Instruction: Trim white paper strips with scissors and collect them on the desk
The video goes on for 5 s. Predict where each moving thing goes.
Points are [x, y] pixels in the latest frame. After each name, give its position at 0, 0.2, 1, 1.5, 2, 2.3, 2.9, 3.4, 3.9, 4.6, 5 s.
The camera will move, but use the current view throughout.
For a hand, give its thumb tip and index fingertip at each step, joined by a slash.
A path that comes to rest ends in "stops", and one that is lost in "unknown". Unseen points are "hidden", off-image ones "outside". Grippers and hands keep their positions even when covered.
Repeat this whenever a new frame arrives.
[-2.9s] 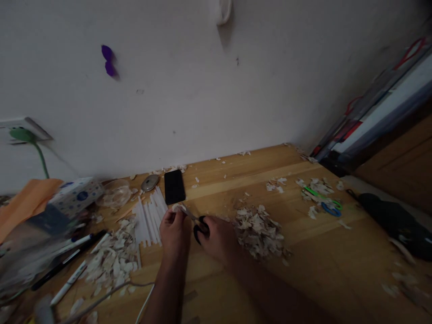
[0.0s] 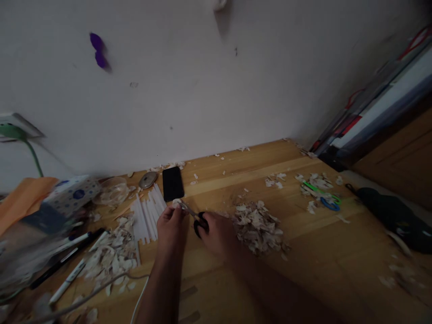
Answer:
small white paper piece: [178, 203] [177, 204] [179, 206] [179, 208] [184, 205] [184, 205] [182, 208] [183, 209] stops

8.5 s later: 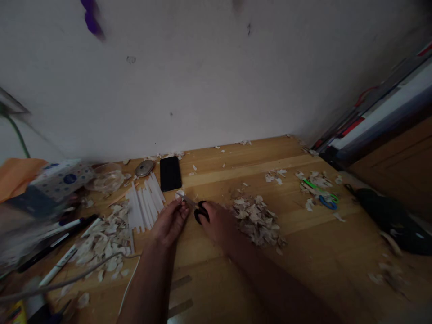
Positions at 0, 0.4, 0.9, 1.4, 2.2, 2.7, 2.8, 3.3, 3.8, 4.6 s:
left hand: [182, 199]/[180, 200] [183, 199]/[181, 200] [183, 200]/[181, 202] [182, 202]/[179, 205] [186, 199]/[185, 200] [187, 198]/[184, 201] [187, 198]/[185, 202] [188, 196]/[185, 201] [189, 200]/[188, 203] [190, 200]/[187, 205]

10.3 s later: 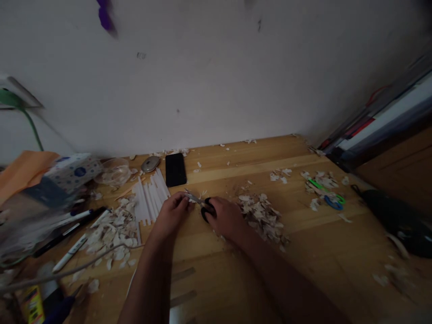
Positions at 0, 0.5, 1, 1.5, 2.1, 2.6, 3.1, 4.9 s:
black-handled scissors: [203, 204] [204, 204] [205, 203] [215, 193] [212, 194] [211, 196] [208, 198] [158, 230]
left hand: [192, 198]/[191, 203] [193, 196]/[192, 203] [193, 196]/[191, 203] [190, 194]/[192, 196] [186, 194]/[192, 194] [191, 197]/[191, 191] [85, 213]/[106, 202] [156, 200]/[151, 198]
right hand: [207, 213]/[208, 209] [207, 211]/[208, 208] [208, 208]/[208, 207] [217, 199]/[213, 197] [214, 199]/[211, 197] [213, 201]/[210, 198] [211, 203]/[208, 201] [217, 295]/[192, 283]

